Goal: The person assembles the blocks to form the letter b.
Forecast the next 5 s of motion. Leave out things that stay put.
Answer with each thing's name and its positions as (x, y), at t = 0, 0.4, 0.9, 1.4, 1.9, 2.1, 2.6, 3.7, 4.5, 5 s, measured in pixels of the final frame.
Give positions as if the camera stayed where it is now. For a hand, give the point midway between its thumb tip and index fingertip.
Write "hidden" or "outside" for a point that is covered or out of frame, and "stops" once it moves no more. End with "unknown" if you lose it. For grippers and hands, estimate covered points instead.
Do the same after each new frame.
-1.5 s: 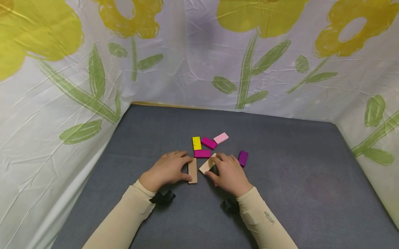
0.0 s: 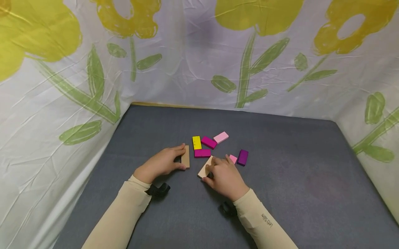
darker plain wooden block: (185, 157) (186, 151) (187, 145) stops
lighter plain wooden block: (206, 167) (203, 171) (201, 172) (197, 174) (193, 174) (190, 174) (185, 170) (184, 165) stops
left hand: (183, 157) (183, 152) (185, 145) stops
right hand: (202, 177) (199, 179) (197, 179) (194, 181) (189, 180) (187, 180) (181, 176) (181, 170) stops

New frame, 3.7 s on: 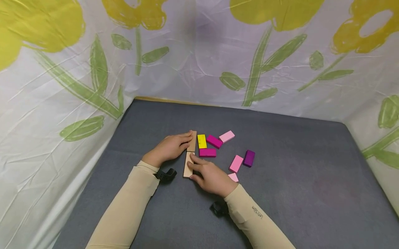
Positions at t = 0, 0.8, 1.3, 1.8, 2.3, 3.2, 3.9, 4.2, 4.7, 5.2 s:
light pink block: (233, 178) (233, 178) (233, 178) (233, 178) (230, 179) (227, 180) (222, 188) (219, 191) (211, 193) (203, 194)
right hand: (185, 169) (185, 169) (185, 169) (185, 169) (194, 164) (223, 173) (215, 185) (211, 187) (208, 187) (202, 194)

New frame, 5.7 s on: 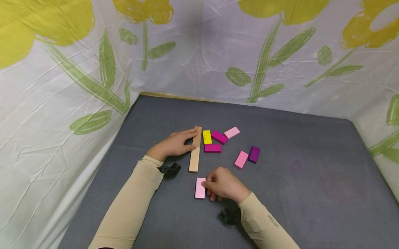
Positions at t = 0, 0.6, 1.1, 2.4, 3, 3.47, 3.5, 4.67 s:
light pink block: (200, 188) (194, 185) (192, 182) stops
right hand: (201, 189) (195, 185) (193, 183) (193, 182) (194, 179) (210, 170) (211, 170) (239, 157)

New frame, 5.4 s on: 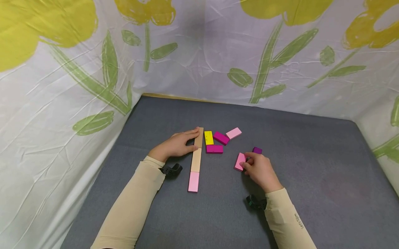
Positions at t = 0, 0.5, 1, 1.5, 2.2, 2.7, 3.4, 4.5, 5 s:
medium pink block: (240, 162) (234, 166) (225, 174) (216, 184) (207, 198) (202, 203) (196, 207) (191, 204) (191, 203)
right hand: (239, 159) (233, 164) (224, 172) (213, 183) (204, 196) (202, 204) (196, 213) (191, 210) (191, 209)

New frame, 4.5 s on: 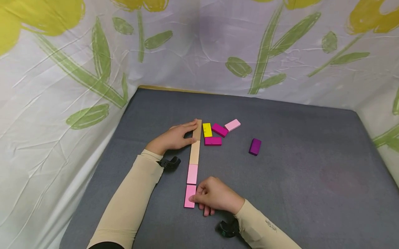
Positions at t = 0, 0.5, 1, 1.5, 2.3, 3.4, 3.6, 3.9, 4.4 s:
right hand: (190, 202) (190, 201) (190, 201) (190, 201) (190, 201) (197, 185) (202, 173) (209, 153) (210, 143)

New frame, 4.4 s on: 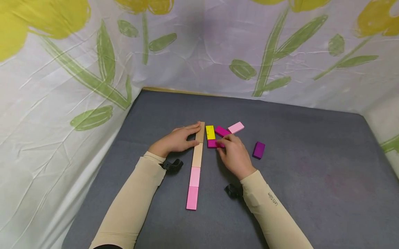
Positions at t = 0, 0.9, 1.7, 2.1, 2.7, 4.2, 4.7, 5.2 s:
magenta block: (216, 144) (214, 153) (211, 156) stops
right hand: (213, 145) (212, 154) (210, 158) (208, 159) (208, 158) (227, 149) (244, 145) (254, 146)

